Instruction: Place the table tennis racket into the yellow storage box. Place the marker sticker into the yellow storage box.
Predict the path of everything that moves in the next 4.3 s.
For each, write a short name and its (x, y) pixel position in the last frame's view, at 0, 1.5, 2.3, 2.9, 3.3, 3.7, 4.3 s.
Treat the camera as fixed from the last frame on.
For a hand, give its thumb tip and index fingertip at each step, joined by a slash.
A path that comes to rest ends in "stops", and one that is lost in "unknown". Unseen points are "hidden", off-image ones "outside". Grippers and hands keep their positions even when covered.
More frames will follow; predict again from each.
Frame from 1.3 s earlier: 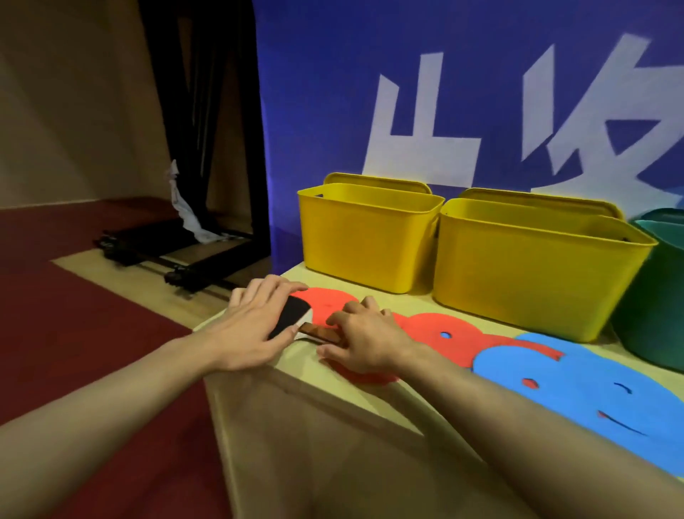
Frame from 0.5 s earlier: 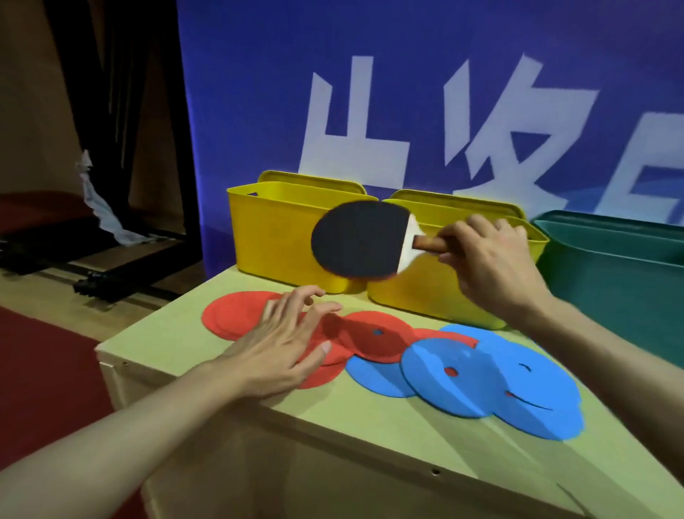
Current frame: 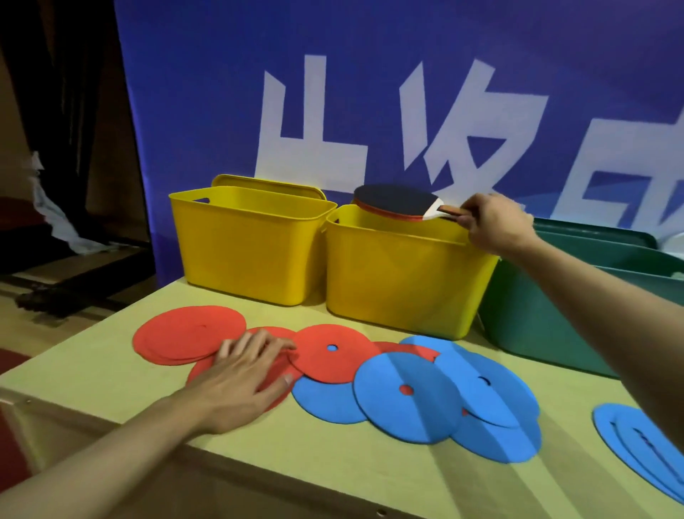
left hand: (293, 371)/(298, 348) (620, 434)/(619, 405) outside outside outside outside outside
right hand: (455, 215)/(463, 211) outside outside outside outside outside outside

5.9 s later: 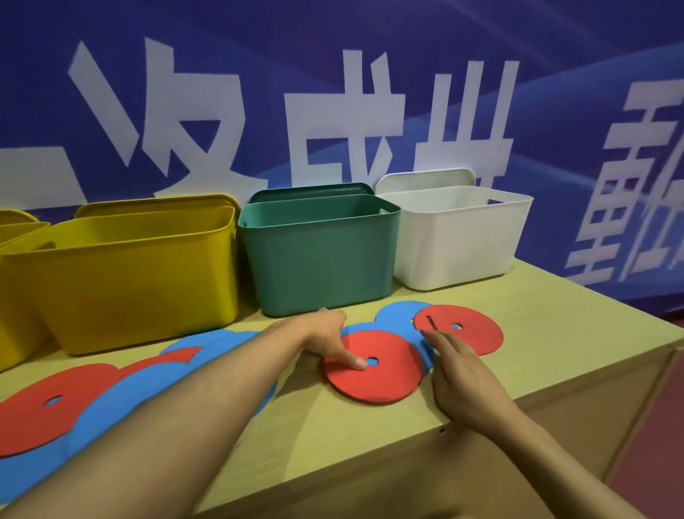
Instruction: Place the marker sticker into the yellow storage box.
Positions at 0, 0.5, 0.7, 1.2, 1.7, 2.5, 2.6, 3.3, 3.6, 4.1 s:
red marker disc: (374, 366) (371, 366) (346, 358) (116, 339) outside hidden hidden hidden hidden hidden
stack of blue marker discs: (374, 329) (377, 318) (351, 304) (81, 288) outside hidden hidden hidden hidden hidden
red and blue marker disc pair: (442, 326) (442, 326) (442, 326) (442, 326) hidden hidden hidden (431, 323) (428, 322) (407, 319)
left hand: (366, 368)/(339, 330) (362, 361)/(342, 317) (340, 348)/(323, 301) (112, 319)/(101, 271) outside outside outside (253, 356)/(273, 317) (297, 355)/(313, 324) (278, 348)/(301, 308)
right hand: (441, 364)/(422, 330) (431, 368)/(406, 337) (413, 378)/(390, 334) (236, 393)/(222, 350) (74, 394)/(84, 360) (89, 392)/(101, 387) (108, 381)/(119, 370) (406, 338)/(438, 318) (401, 340)/(429, 331) (410, 338)/(389, 308)

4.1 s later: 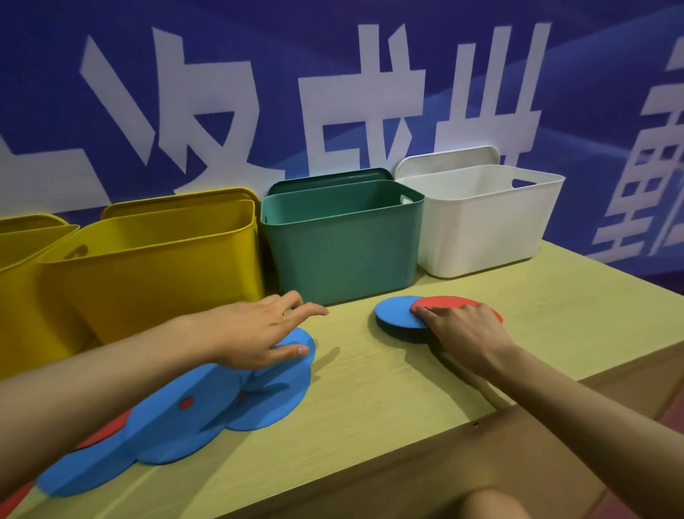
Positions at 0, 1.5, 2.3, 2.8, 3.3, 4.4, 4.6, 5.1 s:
red and blue marker disc pair: (436, 311) outside hidden hidden hidden hidden hidden hidden
pair of blue marker discs: (271, 383) (271, 383) (271, 383) (271, 383) (277, 377) (262, 354) (246, 302) (106, 281)
left hand: (314, 348)/(333, 307) outside (121, 359)/(144, 313) (266, 387)/(275, 326) (263, 412)/(312, 322) (266, 326)/(257, 302) (231, 289)/(215, 271) (102, 261)/(76, 244)
right hand: (440, 330)/(418, 300) (156, 429)/(163, 393) (232, 362)/(235, 347) (313, 347)/(305, 325) (332, 344)/(325, 332) (330, 345)/(318, 329) (328, 346)/(315, 336) (289, 362)/(281, 349)

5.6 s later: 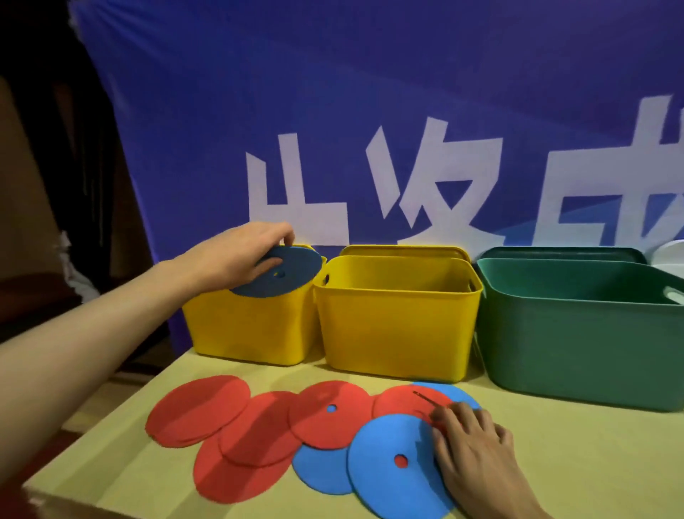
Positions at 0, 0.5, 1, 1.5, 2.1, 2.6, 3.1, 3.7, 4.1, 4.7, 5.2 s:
red and blue marker disc pair: (422, 403) (422, 403) (422, 403) (422, 403) (448, 416) (458, 410) (480, 431) (492, 447) (493, 450) (477, 428) (349, 284)
left hand: (281, 263)/(288, 248) (274, 262)/(273, 245) (374, 390)/(384, 354) (413, 444)/(415, 380) (424, 442)/(402, 384) (426, 431)/(428, 371) (454, 439)/(460, 387) (463, 443)/(465, 414) (444, 480)/(473, 418) (455, 404)/(448, 395) (336, 279)/(342, 250)
right hand: (433, 429)/(431, 422) (436, 427)/(438, 426) (464, 427)/(454, 408) (503, 415)/(488, 404) (511, 417)/(492, 407) (516, 417)/(502, 406) (535, 419)/(520, 401) (533, 422)/(522, 404) (533, 424)/(523, 406) (527, 422)/(519, 409) (471, 430)/(479, 411)

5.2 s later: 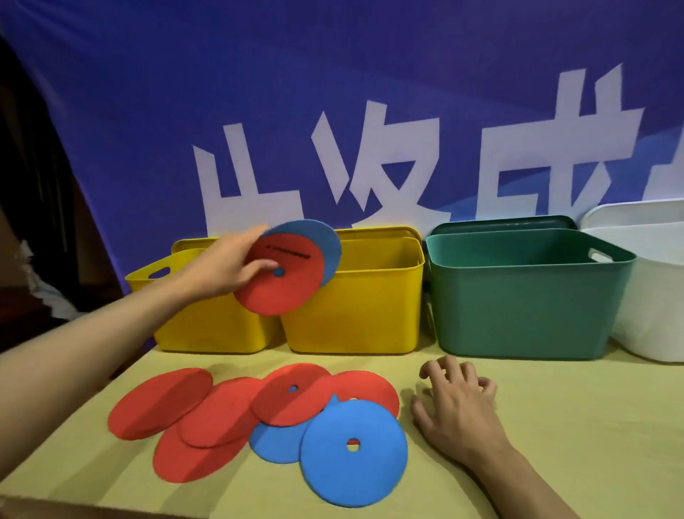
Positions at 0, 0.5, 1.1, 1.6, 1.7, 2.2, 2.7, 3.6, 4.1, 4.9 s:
red and blue marker disc pair: (286, 268) (242, 261) hidden hidden hidden hidden hidden hidden hidden hidden
blue and red marker disc pair: (354, 443) (354, 443) (354, 443) (353, 443) (353, 443) (345, 312) (241, 210) hidden hidden hidden
red and blue marker disc pair: (292, 403) (292, 403) (292, 403) (292, 403) (292, 403) (282, 374) (290, 389) (290, 389) (300, 396) (227, 222)
left hand: (278, 264)/(283, 236) (244, 279)/(249, 247) (342, 457)/(394, 376) (342, 449)/(381, 381) (348, 449)/(374, 389) (344, 315)/(329, 293) (241, 206)/(204, 194) (307, 357)/(281, 323) (309, 388)/(300, 359) (222, 195)/(220, 180)

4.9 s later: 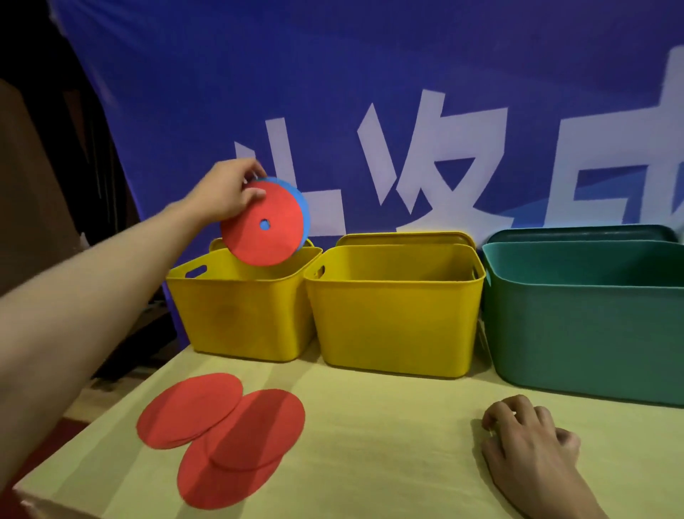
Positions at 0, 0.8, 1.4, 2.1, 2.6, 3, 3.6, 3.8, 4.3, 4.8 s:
red and blue marker disc pair: (266, 223) (260, 280) stops
pair of red marker discs: (243, 444) (243, 444) (244, 448) (240, 500) outside (228, 481) (229, 230) (249, 250) hidden hidden
left hand: (262, 193)/(260, 177) (277, 356)/(275, 320) (255, 448)/(269, 390) (262, 472)/(272, 428) (240, 517)/(295, 422) (243, 440)/(285, 412) (230, 218)/(240, 199) (245, 233)/(242, 222) (200, 381)/(206, 344) (187, 425)/(171, 391)
right hand: (473, 425)/(471, 412) (480, 427)/(479, 418) (484, 427)/(482, 417) (485, 431)/(484, 420) (484, 431)/(485, 425) (484, 435)/(484, 428) (457, 435)/(452, 413) (461, 432)/(456, 416) (413, 445)/(406, 419) (378, 424)/(376, 411)

